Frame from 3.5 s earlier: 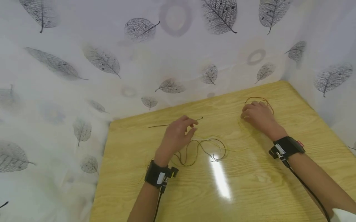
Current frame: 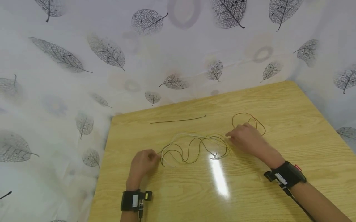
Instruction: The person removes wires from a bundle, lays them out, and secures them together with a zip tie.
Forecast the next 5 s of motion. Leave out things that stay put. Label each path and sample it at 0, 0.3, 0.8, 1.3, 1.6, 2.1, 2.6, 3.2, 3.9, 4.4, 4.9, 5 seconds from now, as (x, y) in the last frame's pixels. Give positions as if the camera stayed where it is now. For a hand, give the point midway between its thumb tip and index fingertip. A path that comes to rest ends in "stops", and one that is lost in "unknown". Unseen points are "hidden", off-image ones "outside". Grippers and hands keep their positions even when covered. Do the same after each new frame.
red wire: (248, 121) (248, 121) (246, 122) (242, 121) (233, 120) (232, 121) (226, 122) (205, 133) (197, 137) (194, 137) stops
left hand: (158, 158) (159, 156) (174, 143) (220, 136) (228, 130) (219, 127) (167, 134) (136, 149) (148, 157) (153, 159) (154, 157) (153, 155)
right hand: (229, 137) (248, 125) (249, 137) (240, 134) (231, 129) (234, 125) (244, 117) (250, 126) (236, 138) (230, 139) (222, 128) (217, 124)

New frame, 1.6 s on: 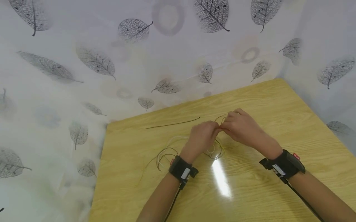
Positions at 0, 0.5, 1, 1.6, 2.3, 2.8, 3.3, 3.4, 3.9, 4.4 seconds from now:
red wire: (222, 121) (221, 123) (215, 123) (198, 135) (190, 139) stops
black zip tie: (174, 124) (174, 124) (174, 124) (174, 124) (174, 124) (174, 124) (174, 124) (174, 124) (168, 123) (172, 116)
left hand: (219, 131) (210, 128) (160, 138) (130, 154) (143, 162) (148, 163) (149, 162) (148, 160) (149, 153) (160, 144)
right hand: (222, 130) (225, 126) (233, 118) (241, 125) (228, 138) (223, 139) (214, 129) (209, 125) (195, 119) (197, 119)

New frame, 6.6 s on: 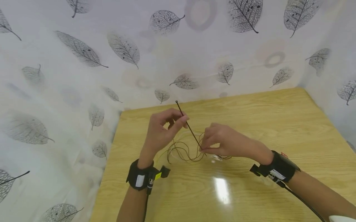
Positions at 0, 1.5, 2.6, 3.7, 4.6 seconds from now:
bundle of thin wires: (197, 150) (197, 150) (206, 143) stops
black zip tie: (191, 129) (200, 150) (208, 138) (206, 132) (206, 131)
left hand: (186, 121) (201, 149) (205, 155) (209, 148) (207, 148)

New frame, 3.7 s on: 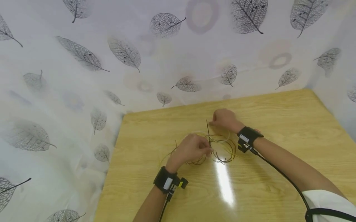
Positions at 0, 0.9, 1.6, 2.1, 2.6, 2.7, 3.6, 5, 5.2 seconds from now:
right hand: (212, 125) (207, 122) (207, 121) (207, 121) (207, 121) (207, 120) (209, 124) stops

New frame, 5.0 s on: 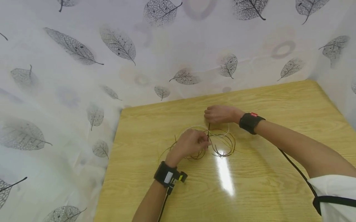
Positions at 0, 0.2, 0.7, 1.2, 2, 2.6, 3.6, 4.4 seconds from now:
left hand: (209, 145) (209, 144) (209, 142) (207, 144) (208, 134) (206, 131) stops
right hand: (211, 117) (210, 118) (209, 115) (207, 114) (203, 114) (207, 122) (207, 124) (206, 126)

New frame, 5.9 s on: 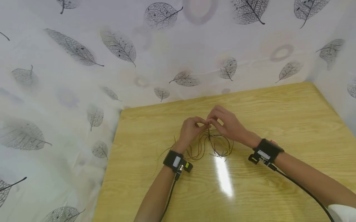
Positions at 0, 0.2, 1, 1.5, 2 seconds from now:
black zip tie: (209, 134) (209, 131) (211, 116) (213, 114) hidden
left hand: (209, 125) (210, 127) (210, 133) (210, 135) unknown
right hand: (208, 122) (210, 119) (216, 98) (218, 93) unknown

